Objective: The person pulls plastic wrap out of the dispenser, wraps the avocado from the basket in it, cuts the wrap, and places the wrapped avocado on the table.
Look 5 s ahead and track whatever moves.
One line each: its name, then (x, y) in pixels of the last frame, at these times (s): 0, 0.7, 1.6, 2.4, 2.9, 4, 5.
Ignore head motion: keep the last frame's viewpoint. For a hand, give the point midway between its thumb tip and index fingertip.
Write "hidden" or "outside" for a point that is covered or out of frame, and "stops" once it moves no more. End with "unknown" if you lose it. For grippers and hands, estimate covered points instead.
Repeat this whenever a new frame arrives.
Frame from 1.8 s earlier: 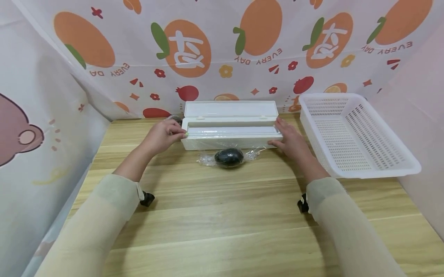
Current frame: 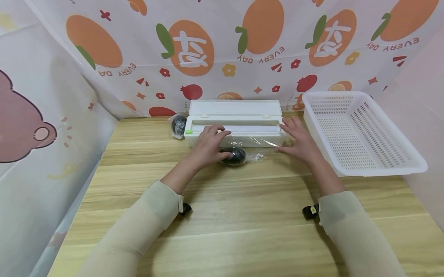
left hand: (220, 144) (222, 150) (220, 160) (214, 166) (213, 149) (203, 159) (217, 162)
right hand: (267, 138) (253, 150) (230, 161) (225, 159) (223, 159) (224, 160) (225, 155)

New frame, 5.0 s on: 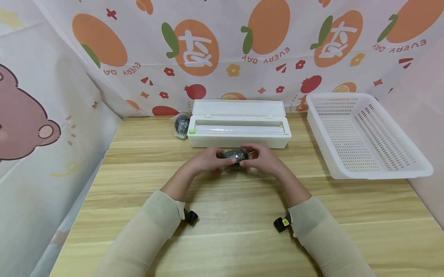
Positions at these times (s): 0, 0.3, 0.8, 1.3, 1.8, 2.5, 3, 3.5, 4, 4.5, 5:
left hand: (220, 162) (219, 156) (220, 155) (219, 152) (218, 153) (225, 158) (222, 152) (224, 154) (223, 156) (223, 167) (223, 165)
right hand: (229, 155) (230, 149) (236, 146) (233, 140) (235, 144) (229, 153) (230, 152) (230, 153) (227, 156) (230, 155) (223, 162)

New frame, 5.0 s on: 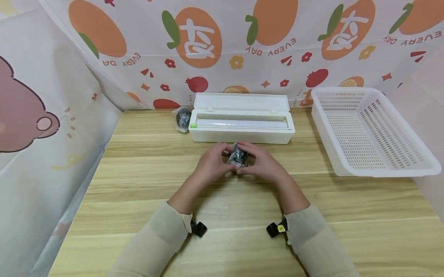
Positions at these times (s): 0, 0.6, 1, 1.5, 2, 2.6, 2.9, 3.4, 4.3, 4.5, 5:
left hand: (224, 160) (224, 158) (224, 156) (224, 155) (225, 154) (226, 155) (226, 158) (224, 155) (220, 153) (218, 147) (215, 149)
right hand: (225, 157) (228, 155) (225, 155) (228, 151) (230, 150) (229, 152) (227, 153) (227, 152) (230, 154) (230, 152) (233, 147)

